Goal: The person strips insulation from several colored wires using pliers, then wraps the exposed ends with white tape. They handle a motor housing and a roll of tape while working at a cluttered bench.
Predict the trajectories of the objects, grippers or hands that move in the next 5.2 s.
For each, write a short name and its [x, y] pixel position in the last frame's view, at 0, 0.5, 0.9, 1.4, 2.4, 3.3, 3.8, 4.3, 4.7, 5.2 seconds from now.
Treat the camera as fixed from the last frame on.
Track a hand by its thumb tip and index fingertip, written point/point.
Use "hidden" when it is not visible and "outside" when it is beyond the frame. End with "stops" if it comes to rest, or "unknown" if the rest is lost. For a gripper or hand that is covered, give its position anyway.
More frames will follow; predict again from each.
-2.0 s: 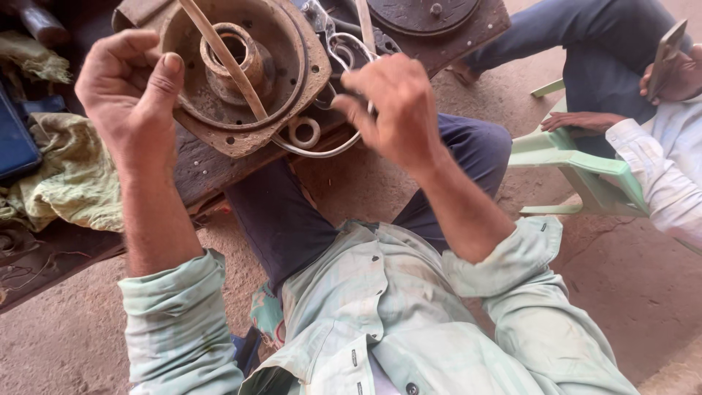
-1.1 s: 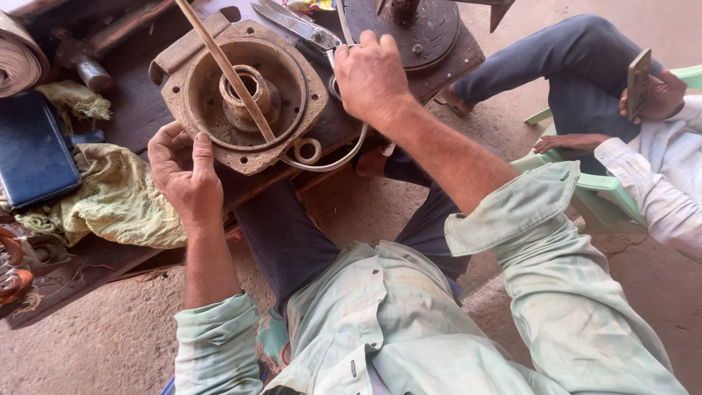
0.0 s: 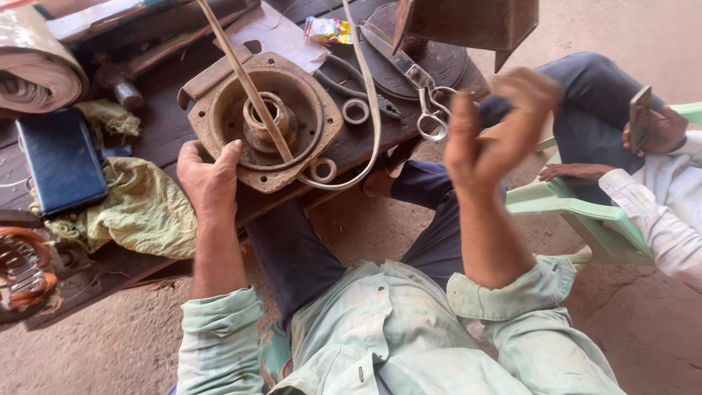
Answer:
rusty motor housing end cover: [264, 118] [264, 125] [259, 132] [269, 125] [279, 91] outside outside outside outside outside
beige cable with colored wires: [247, 83] [247, 83] [247, 83] [247, 83] [216, 87] outside outside outside outside [255, 91]
swivel stand with motor stator: [461, 24] [469, 43] [508, 42] outside stops
left hand: [237, 136]/[219, 135] [237, 142]/[219, 144] [237, 144]/[213, 143] [194, 54]/[161, 48] [183, 21]/[182, 28] outside outside unknown
right hand: [463, 94]/[489, 86] [530, 48]/[558, 34] [588, 28]/[598, 13] [357, 139]/[370, 120] [342, 128]/[356, 96] [419, 6]/outside [417, 32]/outside [399, 57]/[431, 38] [406, 61]/[431, 40] [401, 112]/[436, 87]

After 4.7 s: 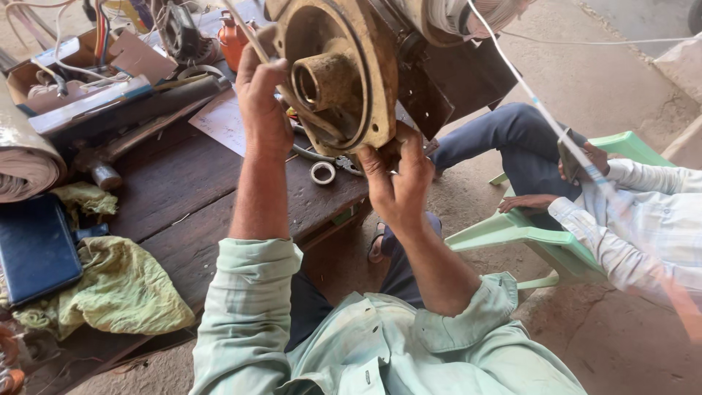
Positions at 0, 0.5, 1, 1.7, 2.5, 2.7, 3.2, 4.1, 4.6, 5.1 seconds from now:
rusty motor housing end cover: [332, 75] [333, 82] [333, 82] [333, 82] [330, 82] [330, 72] [289, 77] [246, 99] [256, 66] [341, 61]
beige cable with colored wires: [263, 57] [231, 177] [265, 322] [478, 193] [424, 188] [444, 208] [451, 165] [373, 125] [358, 115] [350, 187]
left hand: [279, 58]/[270, 18] [286, 159]/[271, 150] [348, 174]/[344, 164] [331, 187]/[310, 157] [283, 68]/[321, 48] [275, 57]/[317, 40] [188, 102]/[237, 63] [223, 177]/[138, 88] [230, 120]/[179, 9] [367, 95]/outside
right hand: [362, 145]/[382, 127] [363, 189]/[390, 167] [252, 310]/[253, 283] [568, 213]/[528, 193] [451, 186]/[430, 155] [379, 176]/[397, 130] [357, 136]/[374, 102] [335, 132]/[304, 133] [345, 116]/[303, 128] [375, 103]/[308, 122]

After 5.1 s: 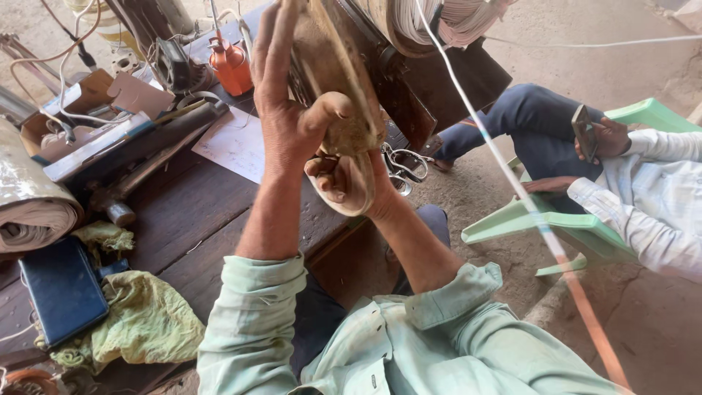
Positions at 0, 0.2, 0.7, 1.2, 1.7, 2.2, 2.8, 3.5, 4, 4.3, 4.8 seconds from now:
rusty motor housing end cover: [332, 77] [331, 84] [328, 92] [321, 102] [320, 107] [298, 108] [304, 93] [303, 90] [291, 90] [289, 85] [297, 87]
beige cable with colored wires: [356, 197] [364, 197] [376, 196] [338, 194] [416, 160] [539, 191] [525, 192] [379, 202] [392, 189] [434, 158] [371, 198]
left hand: [360, 113]/[286, 4] [358, 131]/[261, 21] [385, 157]/[281, 92] [360, 162]/[289, 58] [365, 160]/[291, 57] [332, 156]/[248, 94] [320, 127]/[242, 76] [323, 115]/[278, 78] [352, 166]/[321, 135] [363, 162]/[328, 121] [340, 160]/[311, 124]
right hand: [372, 112]/[306, 141] [361, 111]/[307, 143] [429, 141]/[432, 133] [375, 143]/[382, 117] [428, 182]/[438, 173] [398, 237]/[414, 237] [438, 220]/[454, 225] [419, 233]/[423, 230] [431, 229]/[434, 209] [474, 198]/[467, 181] [425, 227]/[421, 221]

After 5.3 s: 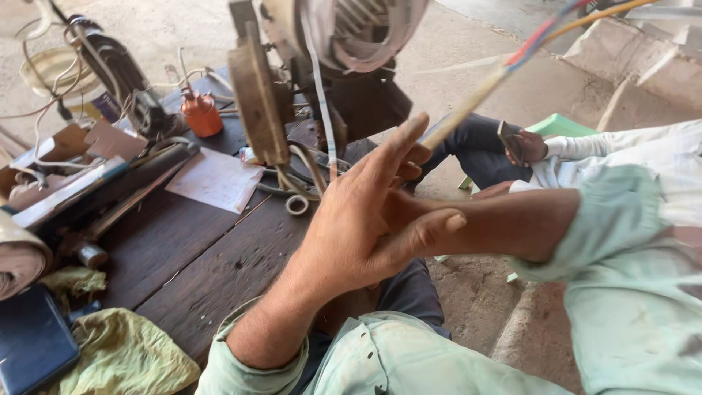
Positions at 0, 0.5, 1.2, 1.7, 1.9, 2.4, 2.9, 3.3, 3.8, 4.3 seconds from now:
large metal scissors: [338, 165] [338, 165] [338, 165] [338, 165] [338, 165] [338, 165] [338, 165] [353, 169] [367, 168] [384, 194]
beige cable with colored wires: [455, 118] [445, 153] [335, 245] [336, 203] [338, 197] [350, 198] [301, 211] [301, 224] [298, 245] [293, 230]
swivel stand with motor stator: [351, 71] [351, 71] [358, 98] [332, 118] stops
left hand: [437, 213]/[406, 126] [445, 164]/[454, 136] [308, 219]/[316, 196] [344, 213]/[345, 189] [334, 211]/[336, 187] [358, 198]/[371, 189] [286, 246]/[321, 227] [370, 238]/[376, 228] [373, 243]/[387, 235] [348, 222]/[360, 219]
right hand: [376, 211]/[378, 212] [341, 253]/[340, 254] [387, 123]/[390, 107] [370, 143]/[380, 119] [391, 183]/[385, 157] [372, 174]/[369, 177] [380, 151]/[382, 153] [308, 168]/[317, 140] [317, 167]/[320, 142] [369, 186]/[366, 180]

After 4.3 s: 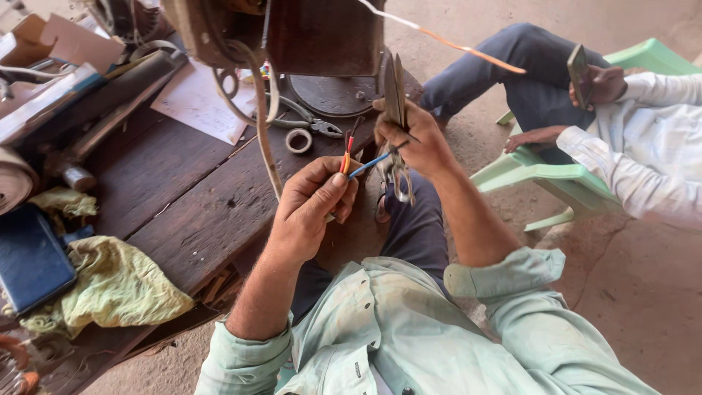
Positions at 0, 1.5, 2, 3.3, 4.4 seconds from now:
large metal scissors: [397, 137] [412, 244] [443, 194] [472, 131] [507, 158]
beige cable with colored wires: [274, 181] [277, 202] [280, 198] [266, 181] [265, 166]
left hand: [341, 177]/[358, 174] [356, 201]/[369, 194] [360, 208]/[361, 206] [345, 209]/[339, 220] [293, 198]/[290, 194]
right hand: [380, 124]/[378, 115] [381, 207]/[382, 216] [378, 229]/[400, 206] [393, 183]/[419, 176] [419, 262]/[462, 186]

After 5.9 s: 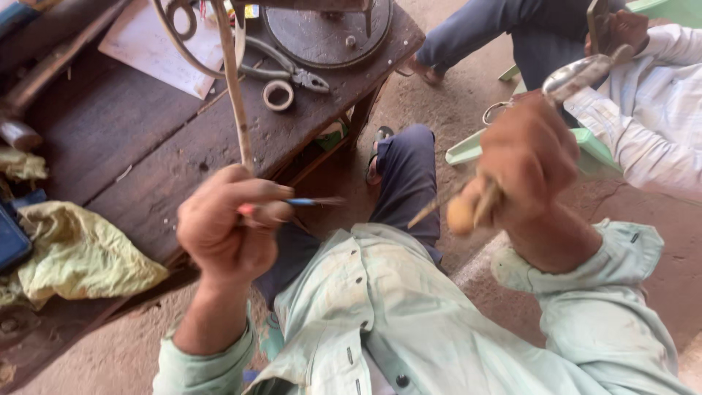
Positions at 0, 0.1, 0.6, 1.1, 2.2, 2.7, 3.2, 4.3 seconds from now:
large metal scissors: [532, 126] [490, 125] [411, 249] [415, 239] [429, 113] [460, 91] [479, 98] [406, 97]
beige cable with colored wires: [245, 148] [258, 150] [262, 169] [249, 181] [252, 159] [236, 143] [222, 139] [237, 178]
left hand: [288, 190]/[288, 186] [321, 210]/[308, 198] [366, 219]/[355, 210] [343, 217]/[331, 212] [315, 216]/[311, 214] [295, 194]/[296, 202] [296, 197]/[299, 197] [330, 231]/[314, 226]
right hand: [437, 238]/[472, 165] [407, 224]/[441, 156] [384, 216]/[390, 218] [400, 201]/[390, 212] [340, 240]/[379, 167] [368, 198]/[414, 148] [392, 214]/[427, 167] [356, 219]/[369, 152]

